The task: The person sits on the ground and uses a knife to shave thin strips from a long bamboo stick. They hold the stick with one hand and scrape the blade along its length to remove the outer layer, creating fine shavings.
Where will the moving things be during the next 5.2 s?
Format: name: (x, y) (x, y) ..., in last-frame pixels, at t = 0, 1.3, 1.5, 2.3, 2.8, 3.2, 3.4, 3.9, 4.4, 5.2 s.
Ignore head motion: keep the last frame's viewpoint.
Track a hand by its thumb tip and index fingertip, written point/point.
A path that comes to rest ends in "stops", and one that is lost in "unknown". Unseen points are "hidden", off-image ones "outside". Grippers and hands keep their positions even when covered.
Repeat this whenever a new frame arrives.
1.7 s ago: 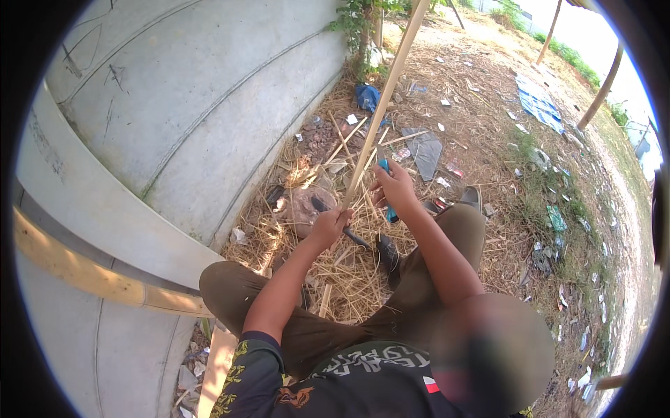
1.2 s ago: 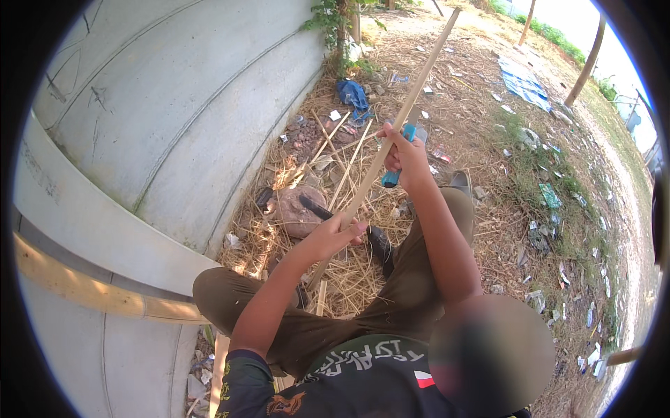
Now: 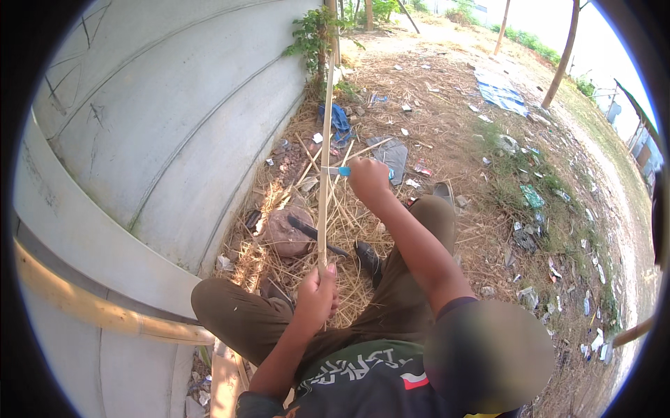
long bamboo stick: (325, 178) (336, 178) (310, 167) (326, 176) (326, 172) (309, 165) (304, 170) (333, 187) (340, 208) (341, 225)
blue-handled knife: (352, 171) (333, 185) (353, 180) (376, 151) (354, 175) (347, 183) (345, 187) (363, 149) (386, 122) (433, 133)
left hand: (331, 267)/(332, 280) (324, 314)/(326, 331) (314, 311)/(318, 328) (306, 326)/(307, 343) (309, 323)/(312, 339) (305, 318)/(311, 332) (303, 318)/(308, 332) (311, 331)/(313, 349) (302, 356)/(305, 361) (296, 367)/(302, 378)
right hand: (359, 168)/(360, 171) (339, 193)/(342, 190) (348, 181)/(351, 175) (376, 156)/(380, 153) (353, 178)/(356, 170) (347, 181)/(351, 176) (346, 188)/(349, 180) (366, 150)/(369, 144) (394, 129)/(393, 131) (429, 139)/(431, 142)

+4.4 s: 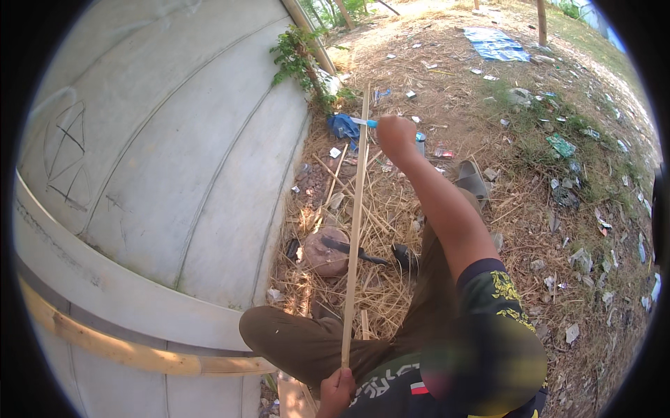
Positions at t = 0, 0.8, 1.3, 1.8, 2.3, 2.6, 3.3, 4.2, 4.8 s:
long bamboo stick: (356, 225) (361, 240) (314, 208) (341, 224) (336, 275) (304, 258) (297, 246) (266, 256) (295, 240)
blue-handled knife: (377, 124) (429, 117) (349, 257) (358, 220) (401, 146) (338, 296) (337, 283) (281, 239) (298, 185)
left hand: (344, 373)/(350, 377) (339, 385)/(347, 394) (338, 286)/(345, 293) (355, 291)/(357, 296) (336, 386)/(337, 390) (327, 337)/(329, 345) (326, 313)/(334, 319) (301, 313)/(315, 320) (323, 321)/(337, 331)
right hand: (387, 128)/(387, 130) (428, 125)/(432, 127) (347, 257)/(349, 253) (363, 220)/(365, 222) (406, 155)/(409, 155) (340, 289)/(344, 286) (335, 271)/(338, 272) (284, 229)/(286, 230) (303, 184)/(304, 184)

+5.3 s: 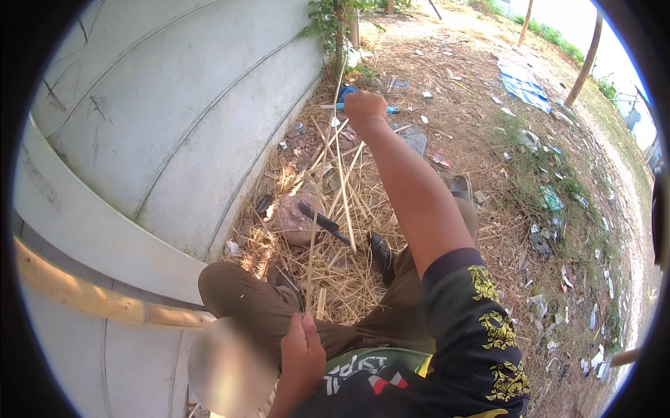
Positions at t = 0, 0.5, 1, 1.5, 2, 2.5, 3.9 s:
long bamboo stick: (318, 199) (311, 247) (325, 166) (342, 174) (281, 184) (233, 176) (335, 159)
blue-handled knife: (351, 107) (470, 122) (390, 157) (358, 192) (307, 108) (359, 152) (382, 148)
left hand: (308, 322)/(313, 331) (268, 385)/(272, 397) (303, 297)/(315, 310) (339, 281)/(345, 298) (292, 307)/(301, 324) (268, 316)/(282, 330) (301, 328)/(304, 343)
right hand: (354, 113)/(352, 114) (469, 131)/(473, 130) (383, 157)/(393, 163) (365, 185)/(368, 186) (316, 109)/(317, 111) (357, 160)/(362, 155) (359, 143)/(369, 162)

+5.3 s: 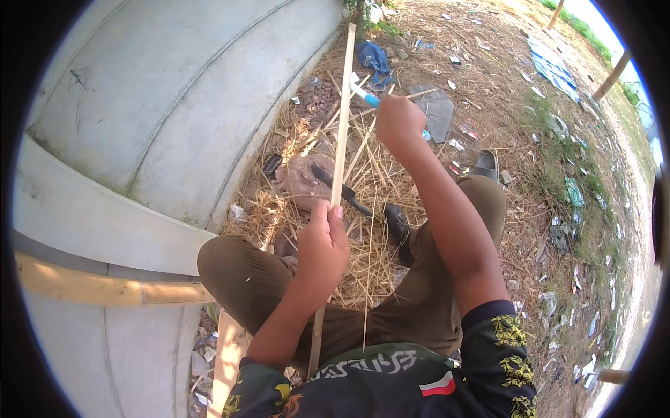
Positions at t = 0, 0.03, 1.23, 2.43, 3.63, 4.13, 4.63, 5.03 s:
long bamboo stick: (336, 193) (355, 190) (329, 185) (397, 182) (388, 207) (357, 194) (372, 214) (360, 223)
blue-handled knife: (376, 102) (406, 91) (342, 158) (472, 79) (429, 113) (381, 139) (415, 110) (423, 102)
left hand: (342, 210)/(341, 216) (354, 220)/(353, 225) (329, 211)/(338, 229) (356, 272)/(349, 285) (354, 301)/(357, 315) (335, 285)/(341, 301) (347, 310)/(344, 327) (328, 332)/(328, 347)
right hand: (386, 122)/(387, 123) (400, 111)/(401, 112) (357, 159)/(360, 161) (475, 94)/(474, 95) (428, 120)/(429, 124) (392, 153)/(394, 154) (426, 125)/(425, 127) (435, 112)/(434, 113)

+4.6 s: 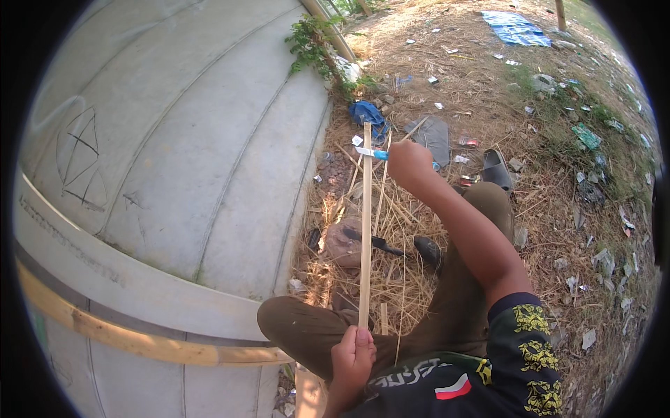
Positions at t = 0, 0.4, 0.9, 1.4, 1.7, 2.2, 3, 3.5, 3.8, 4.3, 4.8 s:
long bamboo stick: (365, 251) (360, 260) (346, 251) (365, 245) (345, 238) (356, 241) (353, 232) (373, 255) (355, 277) (297, 209) (311, 240)
blue-handled knife: (383, 156) (387, 146) (358, 215) (373, 166) (359, 211) (390, 133) (366, 160) (406, 128) (442, 102) (346, 196) (333, 226)
left hand: (364, 328)/(369, 344) (354, 349)/(359, 364) (352, 310)/(359, 320) (367, 299)/(372, 313) (350, 293)/(357, 306) (357, 312)/(365, 324) (352, 289)/(361, 307) (357, 337)/(362, 355) (346, 369)/(354, 379) (285, 302)/(297, 312) (303, 262)/(319, 280)
right hand: (396, 163)/(398, 165) (399, 149)/(400, 150) (371, 219)/(375, 218) (387, 179)/(389, 179) (375, 210)/(377, 210) (390, 150)/(394, 152) (371, 167)/(374, 167) (412, 132)/(413, 133) (427, 110)/(434, 120) (322, 209)/(342, 214) (304, 249)/(329, 249)

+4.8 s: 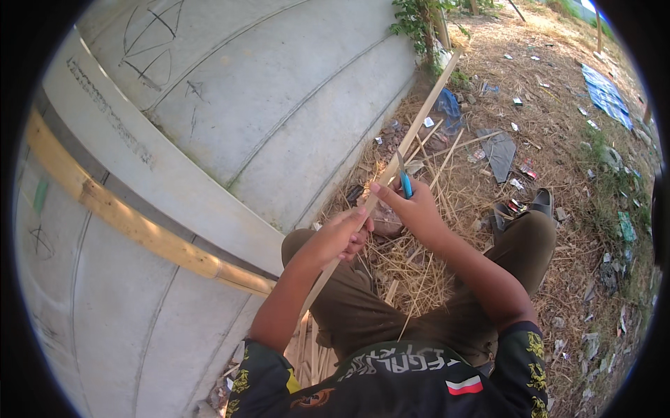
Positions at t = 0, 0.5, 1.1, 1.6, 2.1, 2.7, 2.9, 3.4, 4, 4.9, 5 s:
long bamboo stick: (379, 188) (363, 191) (262, 106) (253, 29) (279, 65) (347, 186) (347, 191) (409, 178) (451, 178) (435, 165) (439, 164)
blue-handled knife: (406, 185) (379, 214) (393, 196) (395, 194) (413, 188) (440, 176) (438, 180) (467, 159) (491, 136) (447, 156) (452, 152)
left hand: (362, 206)/(368, 230) (355, 194)/(364, 218) (266, 116)/(276, 127) (256, 90)/(260, 94) (344, 126)/(345, 134) (373, 181)/(377, 185) (372, 187)/(377, 190) (399, 209)/(402, 209) (392, 265)/(392, 273) (413, 236)/(416, 256) (417, 233)/(420, 254)
right hand: (371, 194)/(390, 205) (350, 232)/(354, 234) (366, 209)/(370, 211) (367, 207)/(372, 211) (398, 165)/(387, 185) (426, 153)/(427, 169) (423, 159)/(428, 178) (454, 138)/(459, 155) (482, 114)/(486, 138) (437, 158)/(442, 156) (445, 155)/(450, 153)

